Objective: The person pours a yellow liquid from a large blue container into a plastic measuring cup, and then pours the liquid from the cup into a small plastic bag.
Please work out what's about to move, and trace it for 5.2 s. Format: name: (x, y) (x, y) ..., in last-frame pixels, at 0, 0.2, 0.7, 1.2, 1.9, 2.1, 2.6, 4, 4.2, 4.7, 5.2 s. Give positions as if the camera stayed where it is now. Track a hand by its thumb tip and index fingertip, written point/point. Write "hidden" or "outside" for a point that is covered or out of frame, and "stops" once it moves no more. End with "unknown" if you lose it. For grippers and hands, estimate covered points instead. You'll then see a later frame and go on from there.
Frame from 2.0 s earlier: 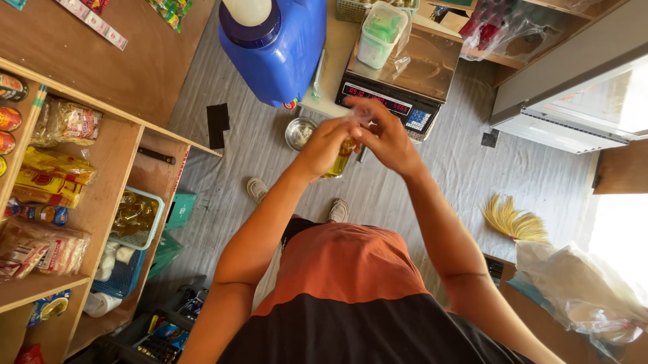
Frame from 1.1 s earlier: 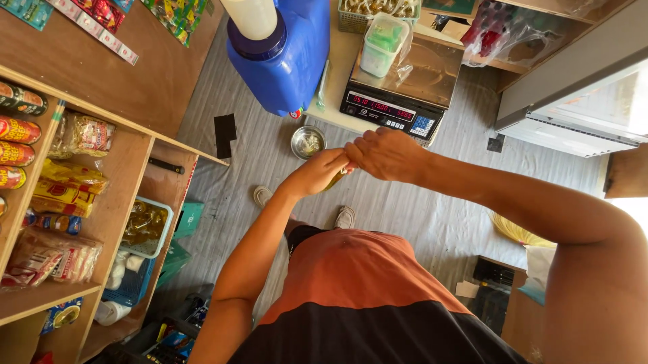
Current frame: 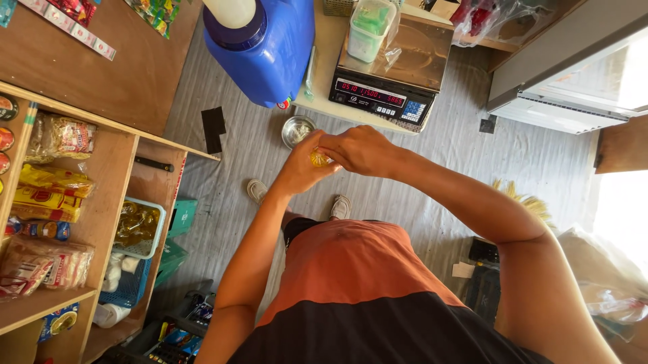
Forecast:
small plastic bag of yellow liquid: (319, 159) (322, 174) (322, 185) (332, 171) (322, 159) (326, 146) (320, 176) (325, 142) (332, 144) (316, 169) (325, 146)
left hand: (342, 169)/(335, 150) (332, 165)/(338, 146) (339, 188)/(346, 171) (338, 164)/(335, 149) (341, 165)/(338, 153) (342, 147)/(328, 131) (330, 165)/(339, 146) (344, 146)/(337, 138) (342, 145)/(336, 133) (340, 173)/(348, 149) (337, 141)/(328, 131)
right hand: (324, 156)/(324, 152) (330, 152)/(328, 146) (337, 168)/(333, 161) (335, 155)/(333, 150) (334, 156)/(334, 152) (332, 141)/(335, 142) (332, 148)/(332, 145) (332, 140)/(335, 138) (332, 132)/(337, 133) (328, 153)/(327, 148) (328, 131)/(332, 145)

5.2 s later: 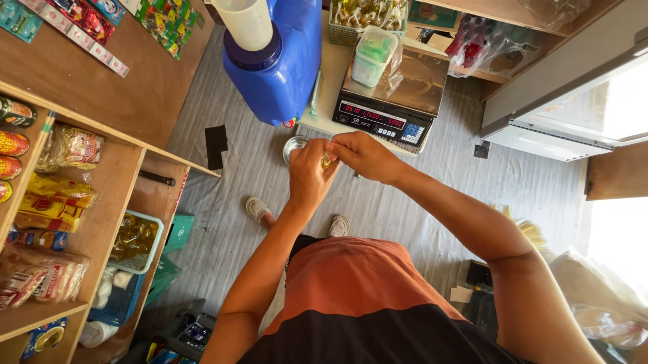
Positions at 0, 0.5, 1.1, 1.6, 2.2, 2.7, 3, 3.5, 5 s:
small plastic bag of yellow liquid: (326, 162) (324, 188) (314, 198) (320, 186) (318, 211) (325, 171) (330, 189) (318, 180) (346, 183)
left hand: (337, 157)/(329, 148) (333, 178)/(342, 162) (325, 177)/(339, 175) (345, 187)/(336, 181) (329, 204)/(349, 184) (347, 174)/(335, 163) (334, 173)/(339, 169) (336, 176)/(340, 170) (351, 175)/(359, 169)
right hand: (329, 148)/(333, 161) (331, 158)/(332, 167) (333, 169)/(334, 173) (331, 168)/(330, 170) (331, 179)/(334, 182) (332, 162)/(336, 172) (336, 159)/(339, 174) (339, 162)/(347, 183) (359, 166)/(354, 168)

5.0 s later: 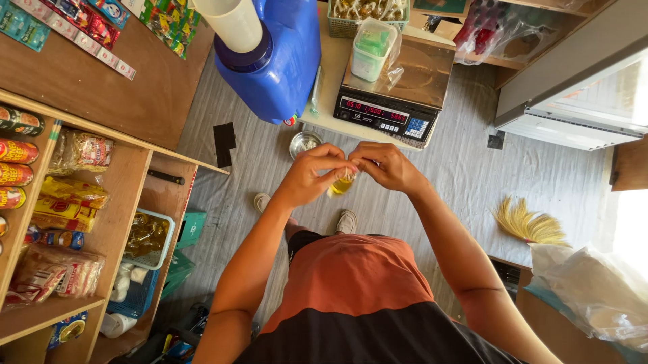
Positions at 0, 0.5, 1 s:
small plastic bag of yellow liquid: (342, 182) (380, 161) (420, 106)
left hand: (347, 174)/(355, 168) (383, 146)/(385, 140) (418, 100)/(422, 95)
right hand: (355, 165)/(351, 166) (390, 146)/(385, 150) (430, 104)/(423, 109)

